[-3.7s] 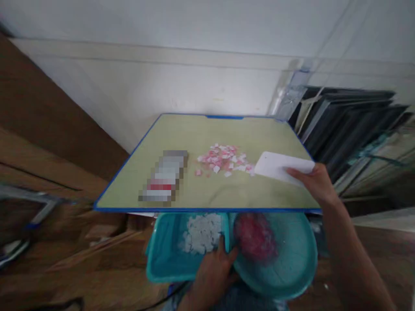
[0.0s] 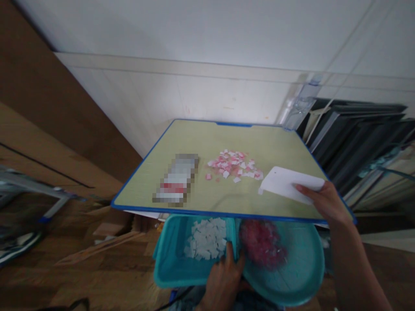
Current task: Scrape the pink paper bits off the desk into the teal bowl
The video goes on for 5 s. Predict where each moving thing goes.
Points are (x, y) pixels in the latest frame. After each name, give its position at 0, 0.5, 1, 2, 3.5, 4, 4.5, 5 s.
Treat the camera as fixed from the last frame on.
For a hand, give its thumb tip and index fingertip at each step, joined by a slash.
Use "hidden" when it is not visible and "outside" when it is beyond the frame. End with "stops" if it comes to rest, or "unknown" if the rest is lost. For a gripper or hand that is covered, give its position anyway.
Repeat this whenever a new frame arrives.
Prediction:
white plastic scraper card: (292, 185) (275, 188) (233, 188) (230, 191) (231, 165) (238, 167) (240, 169) (241, 172)
small white paper scrap: (261, 191) (246, 197) (207, 205) hidden hidden hidden hidden hidden
left hand: (244, 290)/(243, 253) (246, 289)/(244, 252) (248, 292)/(245, 255) (249, 293)/(245, 258) stops
right hand: (296, 189)/(296, 183) (279, 192)/(277, 189) (238, 191)/(237, 190) (235, 194)/(234, 190) (235, 169)/(234, 167) (241, 169)/(240, 164) (243, 170)/(242, 167) (245, 174)/(246, 174)

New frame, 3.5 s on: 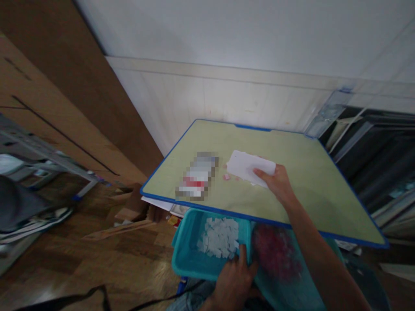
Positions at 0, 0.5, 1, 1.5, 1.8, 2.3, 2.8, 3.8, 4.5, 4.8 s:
white plastic scraper card: (250, 168) (258, 170) (259, 173) (260, 175) (269, 177) (266, 179) (267, 181) (281, 194) (309, 204) (252, 183)
right hand: (254, 171)/(253, 170) (261, 172)/(260, 167) (262, 174)/(261, 170) (264, 177)/(265, 178) (271, 177)/(270, 174) (271, 179)/(271, 178) (268, 182)/(267, 179) (285, 194)/(286, 193) (313, 206)/(316, 213) (259, 187)/(253, 188)

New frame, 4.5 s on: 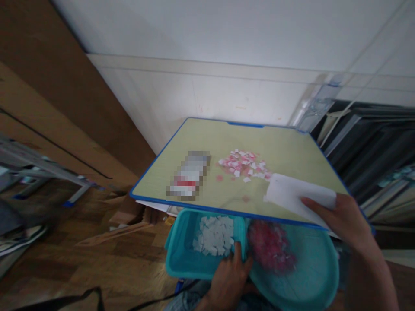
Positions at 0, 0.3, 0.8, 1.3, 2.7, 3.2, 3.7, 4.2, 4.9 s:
white plastic scraper card: (300, 198) (244, 180) (242, 179) (239, 190) (274, 193) (291, 189) (282, 200) (261, 181) (266, 185)
pink paper scrap: (220, 178) (220, 178) (220, 178) (220, 178) (220, 178) (220, 178) (220, 178) (220, 178) (246, 192)
left hand: (252, 295)/(251, 255) (254, 296)/(252, 257) (255, 296)/(252, 256) (254, 294)/(252, 258) (250, 286)/(249, 253) (249, 283)/(249, 252) (249, 283)/(249, 252) (250, 286)/(249, 252) (250, 287)/(249, 253)
right hand: (303, 199)/(307, 206) (250, 183)/(244, 184) (246, 182)/(247, 184) (243, 191)/(246, 196) (278, 194)/(277, 191) (296, 194)/(293, 187) (287, 198)/(286, 195) (265, 185)/(259, 182) (273, 189)/(264, 187)

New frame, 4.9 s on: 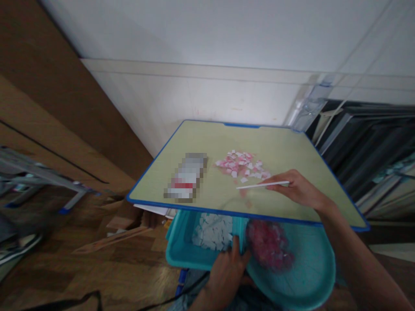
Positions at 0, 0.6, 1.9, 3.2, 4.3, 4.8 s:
white plastic scraper card: (263, 185) (259, 186) hidden (299, 183) (312, 190) (316, 201)
small white paper scrap: hidden hidden hidden (264, 195) (272, 195) (272, 195)
larger white paper scrap: hidden hidden (265, 176) (265, 190) (279, 183) (280, 184)

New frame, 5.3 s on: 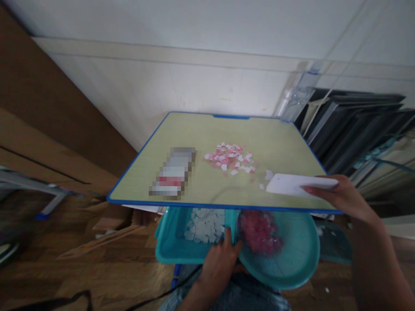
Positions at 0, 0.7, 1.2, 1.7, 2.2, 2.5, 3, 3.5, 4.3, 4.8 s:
white plastic scraper card: (287, 186) (266, 182) (287, 183) (235, 184) (231, 184) (226, 185) (227, 190) (232, 185) (281, 173) (278, 179)
small white paper scrap: (261, 186) (255, 192) (256, 193) (212, 194) (205, 198) (204, 200) (203, 205) hidden hidden hidden

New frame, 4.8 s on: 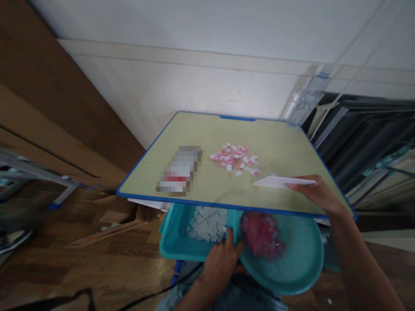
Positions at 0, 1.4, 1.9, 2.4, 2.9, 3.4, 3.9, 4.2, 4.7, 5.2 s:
white plastic scraper card: (283, 182) (294, 198) (300, 193) (295, 190) (291, 187) (266, 186) (255, 181) (253, 183) (242, 190) (238, 185)
larger white paper scrap: (274, 177) (274, 177) (274, 177) (274, 177) (259, 187) (234, 191) (231, 181) (227, 193) (212, 201) (212, 194)
right hand: (288, 187)/(286, 187) (298, 202)/(290, 199) (306, 199)/(302, 198) unknown

